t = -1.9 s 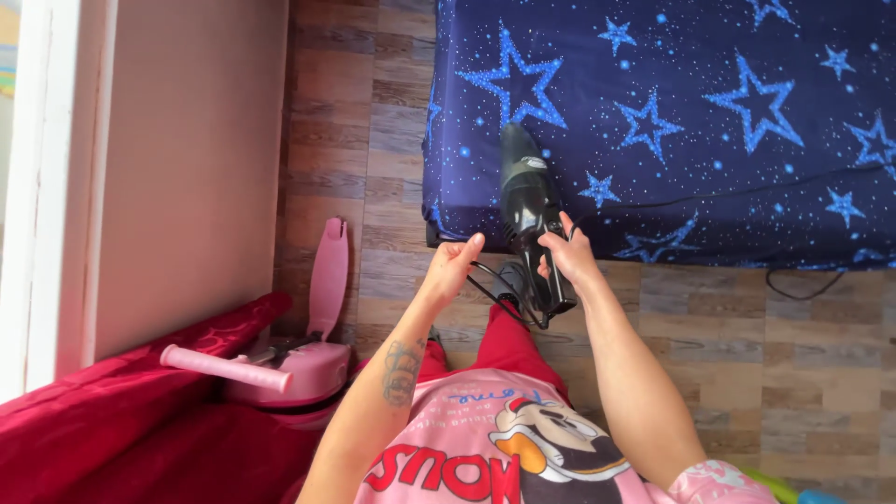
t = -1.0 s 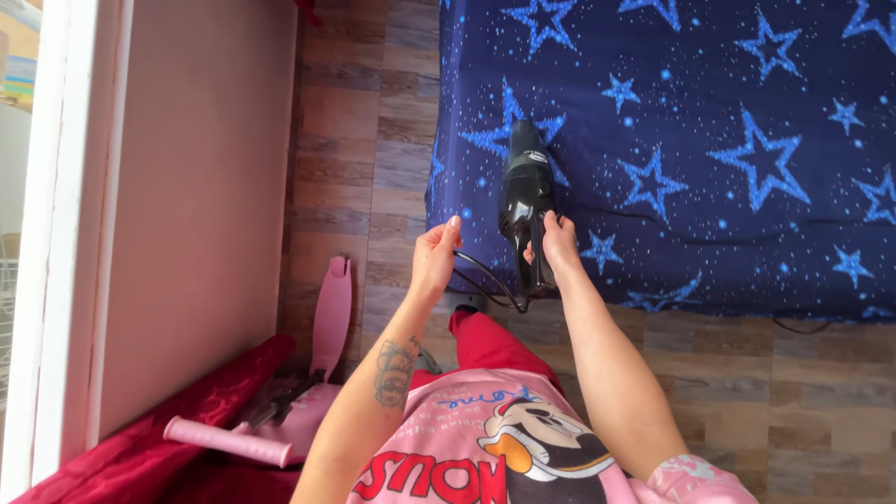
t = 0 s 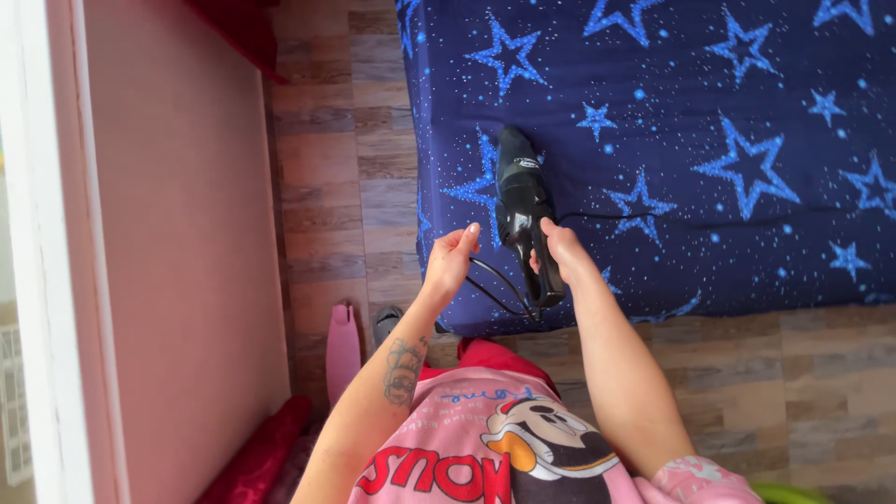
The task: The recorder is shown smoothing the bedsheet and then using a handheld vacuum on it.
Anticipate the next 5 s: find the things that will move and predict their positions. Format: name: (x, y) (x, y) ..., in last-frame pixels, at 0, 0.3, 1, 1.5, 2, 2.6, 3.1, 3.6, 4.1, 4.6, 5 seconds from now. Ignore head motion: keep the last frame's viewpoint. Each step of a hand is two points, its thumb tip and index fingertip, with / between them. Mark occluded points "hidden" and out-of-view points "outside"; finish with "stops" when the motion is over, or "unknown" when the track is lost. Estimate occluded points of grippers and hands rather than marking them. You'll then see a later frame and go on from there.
black corded handheld vacuum: (525, 210) (515, 235) (523, 184) (549, 203) (540, 215) (539, 166) (540, 219) (508, 275) (472, 272) (466, 203) (447, 142)
left hand: (476, 227)/(476, 254) (473, 231)/(470, 259) (462, 198)/(464, 226) (504, 203)/(507, 231) (508, 207)/(509, 234) (484, 185)/(490, 211) (511, 220)/(511, 245) (500, 274)/(496, 298) (452, 265)/(452, 290) (415, 217)/(421, 240) (401, 147)/(405, 170)
right hand: (544, 218)/(533, 241) (541, 237)/(528, 264) (543, 175)/(535, 207) (573, 190)/(572, 222) (566, 206)/(559, 238) (561, 155)/(555, 182) (564, 214)/(562, 238) (534, 268)/(525, 311) (479, 296)/(484, 312) (470, 228)/(474, 243) (447, 167)/(452, 185)

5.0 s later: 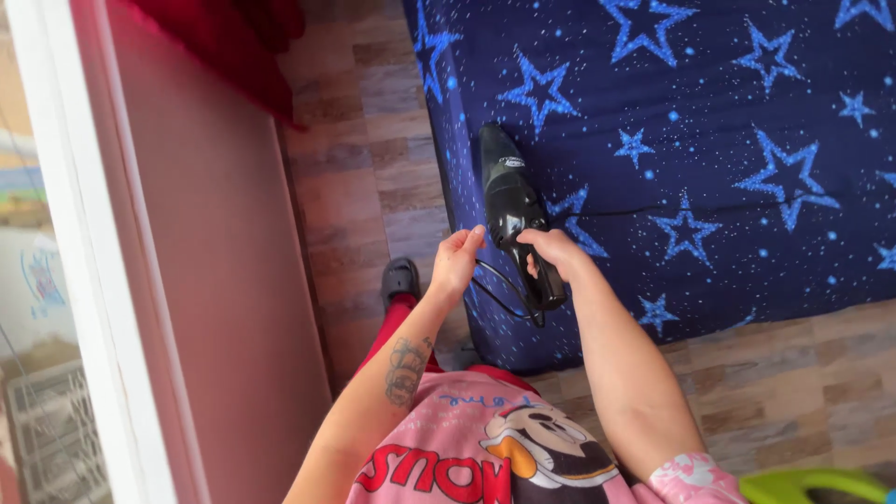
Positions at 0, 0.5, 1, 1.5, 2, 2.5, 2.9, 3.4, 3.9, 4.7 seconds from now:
black corded handheld vacuum: (515, 210) (529, 172) (621, 175) (680, 127) (612, 105) (619, 90) (677, 43) (630, 24) (621, 11) outside
left hand: (479, 227)/(482, 249) (477, 160)/(477, 180) (550, 148)/(544, 165) (595, 106)/(590, 121) (554, 84)/(549, 100) (553, 49)/(556, 46) (581, 27)/(580, 32) (571, 4)/(557, 29) outside outside
right hand: (519, 235)/(524, 253) (522, 194)/(523, 210) (608, 189)/(604, 206) (658, 139)/(653, 152) (595, 128)/(592, 138) (608, 105)/(601, 121) (663, 56)/(654, 74) (612, 46)/(608, 60) (610, 32)/(607, 48) (605, 0)/(603, 16)

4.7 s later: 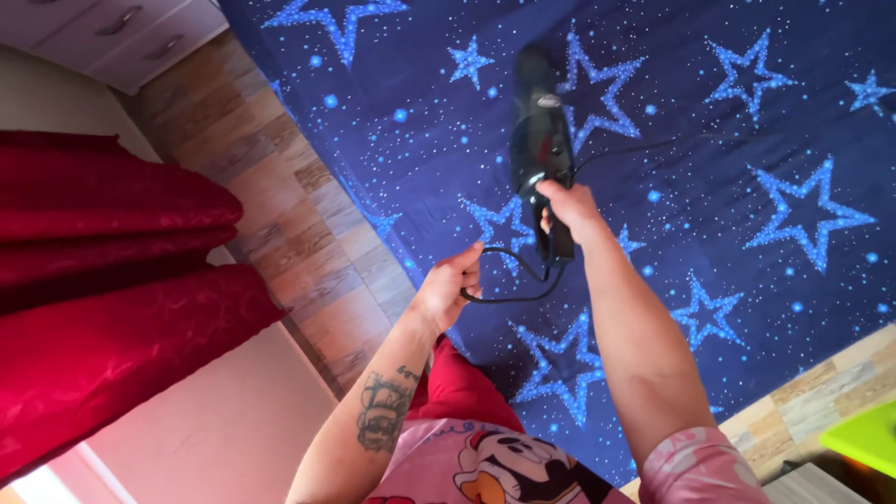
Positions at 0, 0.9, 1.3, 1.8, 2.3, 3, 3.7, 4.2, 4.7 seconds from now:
black corded handheld vacuum: (542, 151) (425, 341) (488, 296) (544, 248) (493, 349) (523, 417) (645, 387) (582, 386) (481, 317)
left hand: (477, 243)/(461, 266) (408, 387)/(404, 412) (427, 369)/(426, 393) (467, 340)/(476, 358) (460, 410)/(466, 431) (473, 470)/(479, 484) (550, 461)/(553, 476) (538, 444)/(537, 459) (419, 367)/(417, 383)
right hand: (539, 184)/(542, 197) (438, 367)/(448, 375) (488, 320)/(495, 331) (540, 276)/(546, 288) (498, 377)/(504, 386) (525, 442)/(529, 452) (630, 411)/(630, 419) (576, 409)/(579, 416) (474, 343)/(480, 354)

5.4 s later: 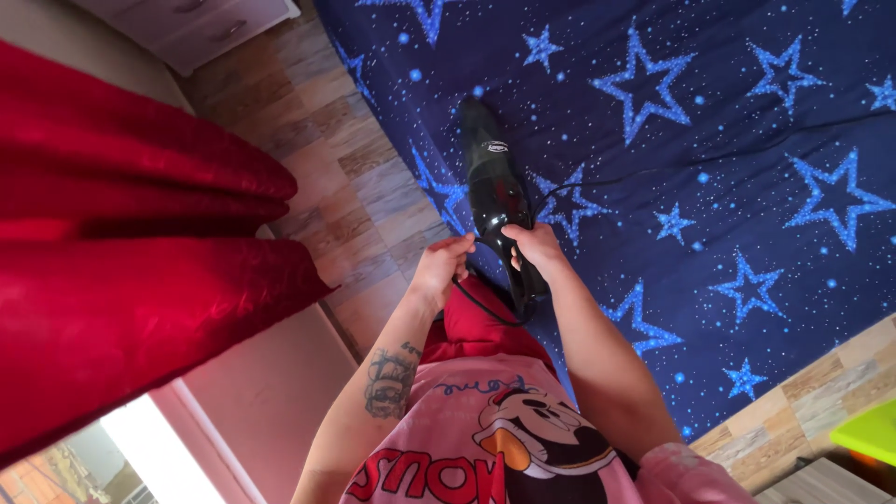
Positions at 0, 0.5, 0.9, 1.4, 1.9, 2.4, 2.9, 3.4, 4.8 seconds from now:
black corded handheld vacuum: (498, 197) (581, 104) (622, 45) (586, 54) (478, 90) (424, 60) outside outside outside
left hand: (469, 234)/(469, 248) (496, 140)/(496, 155) (518, 86)/(521, 101) (495, 84)/(497, 99) (445, 94)/(442, 117) (405, 67)/(404, 91) outside/(452, 2) outside outside
right hand: (504, 227)/(510, 237) (570, 130)/(572, 143) (609, 67)/(608, 85) (573, 81)/(576, 96) (477, 119)/(481, 135) (433, 89)/(441, 102) (523, 11)/(527, 27) outside outside

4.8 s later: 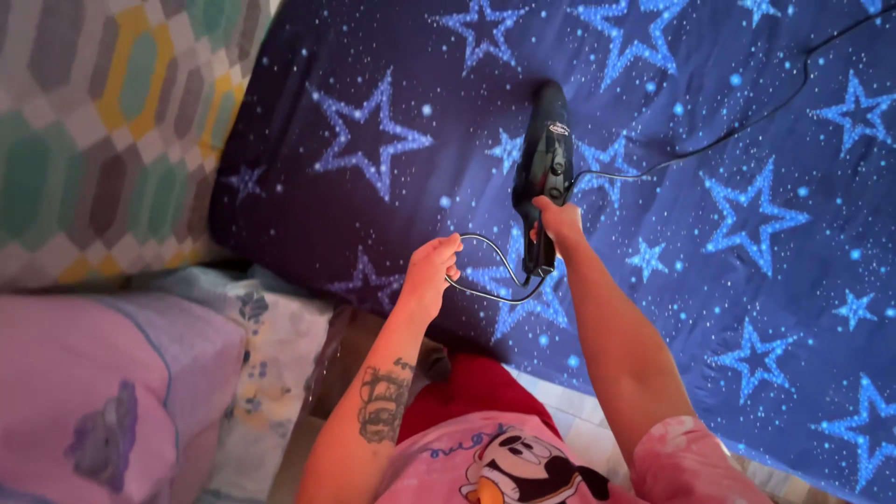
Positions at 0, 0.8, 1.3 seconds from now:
black corded handheld vacuum: (543, 175) (450, 196) (421, 164)
left hand: (455, 237)/(457, 251) (373, 247)/(368, 238) (323, 215)/(316, 210)
right hand: (535, 199)/(540, 216) (439, 238)/(446, 250) (411, 198)/(419, 214)

